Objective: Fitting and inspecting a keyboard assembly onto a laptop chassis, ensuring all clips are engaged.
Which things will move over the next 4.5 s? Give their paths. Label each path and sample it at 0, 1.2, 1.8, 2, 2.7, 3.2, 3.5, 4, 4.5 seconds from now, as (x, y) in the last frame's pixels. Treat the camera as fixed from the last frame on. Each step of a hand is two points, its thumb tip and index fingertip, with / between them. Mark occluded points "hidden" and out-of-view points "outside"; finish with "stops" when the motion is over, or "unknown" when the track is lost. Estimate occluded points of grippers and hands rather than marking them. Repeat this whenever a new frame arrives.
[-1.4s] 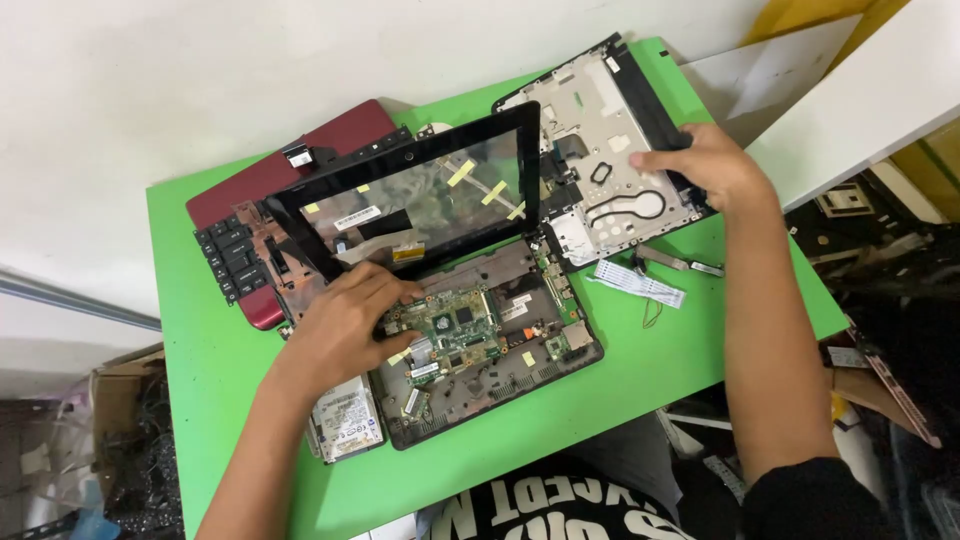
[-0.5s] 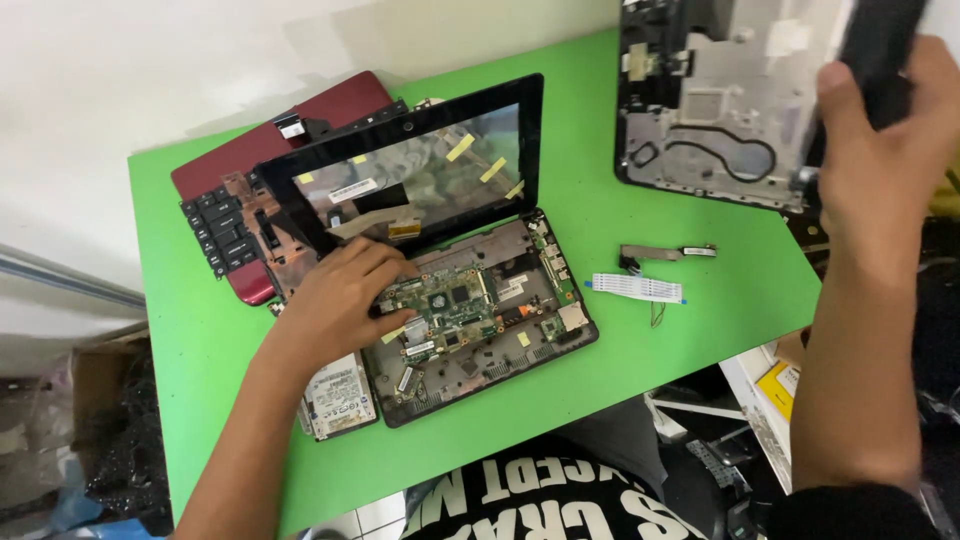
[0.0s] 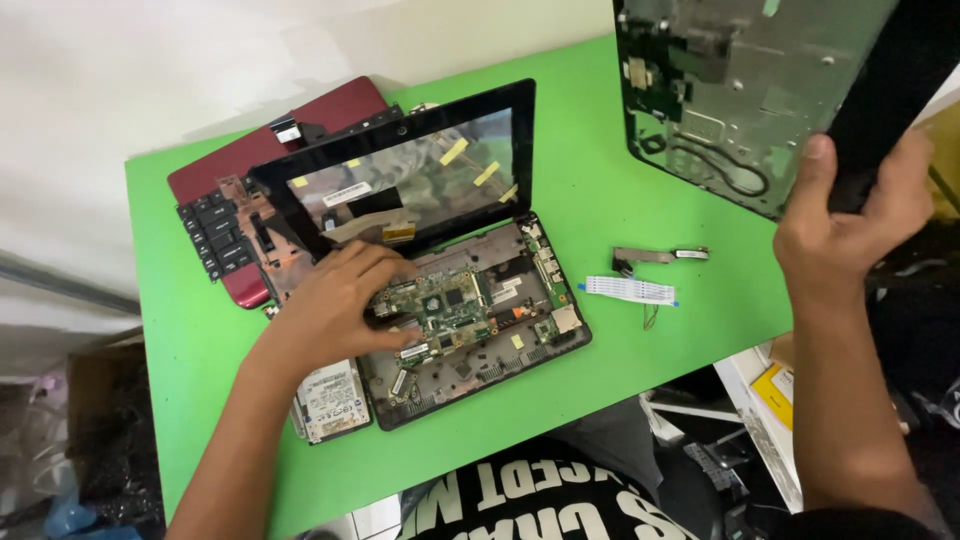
silver keyboard and palmrest assembly: (765, 83) (683, 128) (449, 242) (445, 288) (482, 272) (477, 287) (473, 297) (466, 318) (449, 340)
left hand: (423, 336)/(414, 276) (572, 276)/(568, 227) (252, 203)/(313, 175) (351, 280)/(362, 241) (350, 285)/(356, 244) (448, 361)/(440, 282) (472, 354)/(459, 304) (269, 281)/(388, 254) (340, 315)/(389, 277)
right hand: (822, 138)/(849, 173) (710, 193)/(714, 193) (534, 234)/(532, 213) (500, 251)/(488, 239) (614, 266)/(595, 257) unknown

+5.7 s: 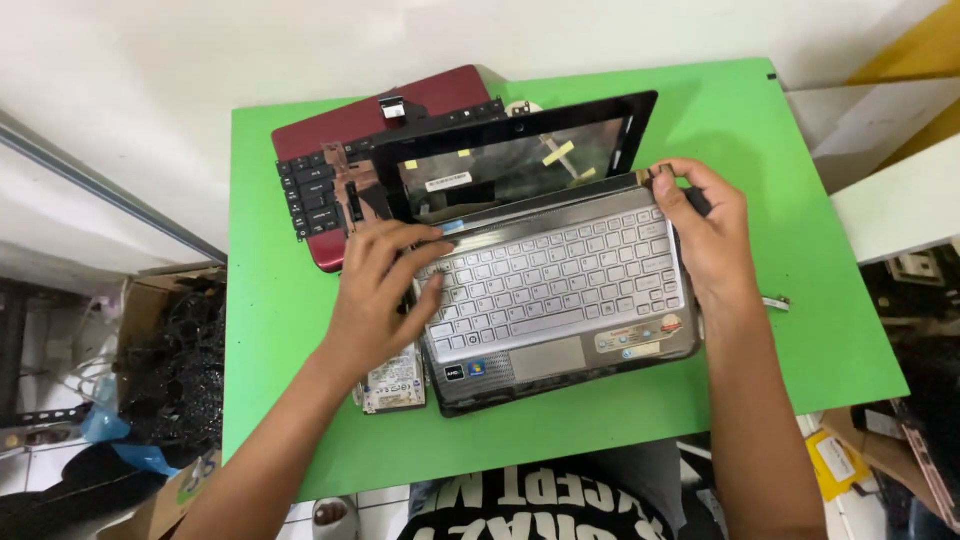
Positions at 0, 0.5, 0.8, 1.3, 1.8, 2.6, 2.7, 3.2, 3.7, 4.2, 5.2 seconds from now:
silver keyboard and palmrest assembly: (552, 293) (538, 290) (540, 301) (538, 313) (552, 313) (547, 319) (550, 315) (547, 320) (550, 320) (547, 321) (542, 320)
small black hand tool: (696, 199) (649, 211) (648, 218) (670, 214) (651, 218) (518, 256) (502, 260) (425, 282) (422, 278) (418, 272) (428, 257)
left hand: (443, 275)/(456, 247) (514, 351)/(524, 327) (535, 413)/(553, 345) (528, 428)/(549, 351) (553, 390)/(565, 330) (410, 281)/(406, 274) (407, 280)/(404, 273) (410, 291)/(406, 276) stops
right hand: (650, 176)/(647, 169) (618, 197)/(619, 192) (623, 201)/(617, 199) (643, 199)/(640, 195) (639, 217)/(622, 174) (424, 265)/(417, 261) (419, 274)/(412, 269) (427, 288)/(420, 277) (450, 277)/(439, 271) (425, 278)/(425, 274) (433, 272)/(428, 266)

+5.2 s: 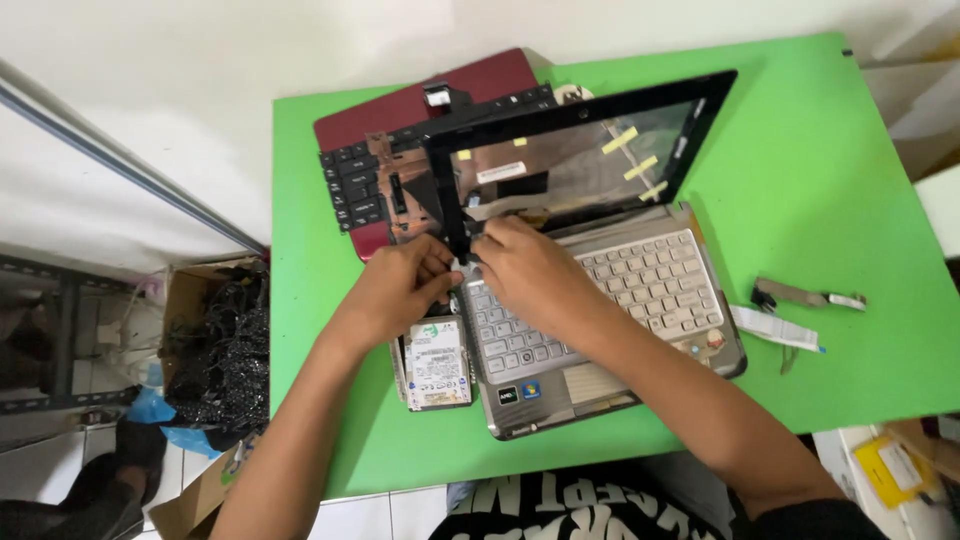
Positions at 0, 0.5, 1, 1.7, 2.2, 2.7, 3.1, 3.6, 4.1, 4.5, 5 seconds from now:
small black hand tool: (477, 247) (651, 213) (635, 218) (708, 208) (632, 229) (608, 242) (588, 253) (562, 267) (608, 252) (642, 241) (593, 256)
right hand: (483, 263)/(477, 257) (647, 230)/(652, 225) (632, 227)/(623, 221) (700, 219)/(696, 207) (630, 249)/(623, 244) (510, 267)/(507, 257) (464, 291)/(466, 288) (558, 274)/(560, 261) (480, 304)/(473, 294) (628, 249)/(630, 237) (470, 298)/(463, 287)

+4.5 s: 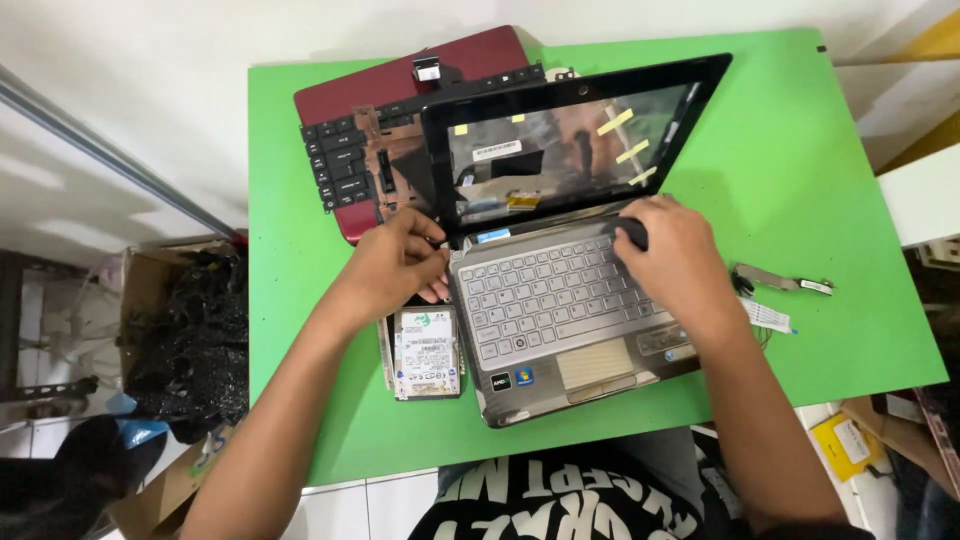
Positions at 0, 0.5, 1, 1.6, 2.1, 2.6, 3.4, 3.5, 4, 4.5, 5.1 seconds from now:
small black hand tool: (630, 229) (582, 243) (532, 257) (546, 264) (603, 234) (684, 206) (702, 226) (694, 216) (687, 225) (659, 245) (503, 261)
left hand: (448, 262)/(443, 245) (449, 264)/(445, 244) (448, 264)/(444, 248) (446, 265)/(443, 247) (454, 265)/(443, 248) (455, 264)/(460, 254) (510, 317)/(525, 273) (513, 317)/(526, 273) (511, 316)/(524, 272) (511, 315)/(510, 262) (500, 349)/(502, 246)
right hand: (616, 237)/(618, 225) (460, 284)/(452, 274) (536, 271)/(535, 251) (540, 276)/(531, 260) (595, 240)/(589, 229) (672, 214)/(675, 201) (687, 237)/(688, 218) (679, 225)/(680, 208) (675, 232)/(678, 218) (654, 242)/(644, 233) (516, 280)/(504, 268)

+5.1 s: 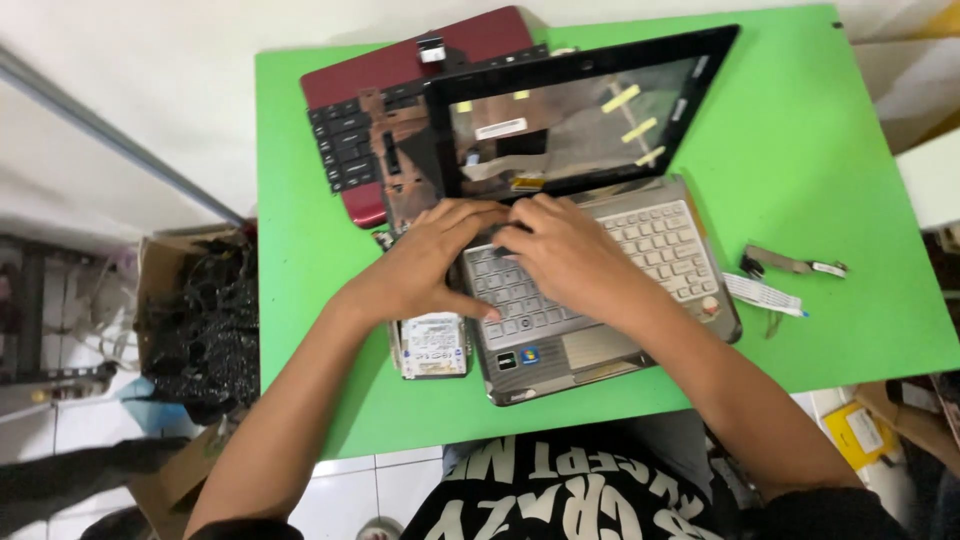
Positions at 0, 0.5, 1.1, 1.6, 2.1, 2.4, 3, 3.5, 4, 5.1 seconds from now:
small black hand tool: (507, 240) (461, 260) (594, 234) (471, 264) (481, 259) (493, 259) (664, 229) (690, 219) (708, 227) (727, 236)
left hand: (502, 325)/(505, 223) (478, 302)/(479, 172) (494, 313)/(500, 201) (486, 314)/(504, 198) (486, 313)/(501, 202) (488, 315)/(501, 204) (499, 319)/(520, 225) (532, 290)/(538, 227) (544, 278)/(536, 225) (539, 281)/(527, 229)
right hand: (519, 259)/(507, 247) (465, 279)/(456, 273) (604, 239)/(589, 234) (479, 282)/(472, 271) (480, 273)/(470, 266) (503, 273)/(489, 269) (663, 231)/(650, 220) (681, 221)/(676, 204) (697, 228)/(694, 209) (703, 237)/(708, 221)

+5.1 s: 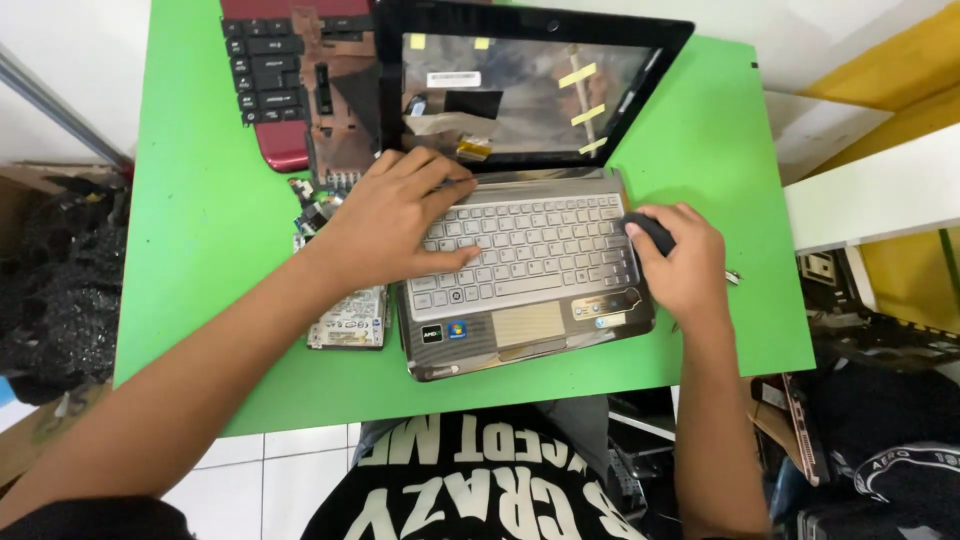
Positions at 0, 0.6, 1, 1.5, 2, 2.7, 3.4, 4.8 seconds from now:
small black hand tool: (651, 231) (661, 287) (663, 311) (601, 322) (634, 339) (637, 336) (600, 345) (585, 344)
left hand: (473, 251)/(467, 195) (471, 251)/(466, 194) (472, 251)/(467, 193) (471, 250)/(466, 190) (472, 251)/(469, 193) (474, 248)/(468, 193) (478, 307)/(477, 205) (482, 285)/(493, 221)
right hand: (631, 230)/(636, 215) (642, 285)/(644, 271) (645, 307)/(645, 295) (584, 316)/(583, 301) (615, 339)/(608, 322) (613, 335)/(618, 320) (580, 335)/(583, 325) (559, 353)/(550, 348)

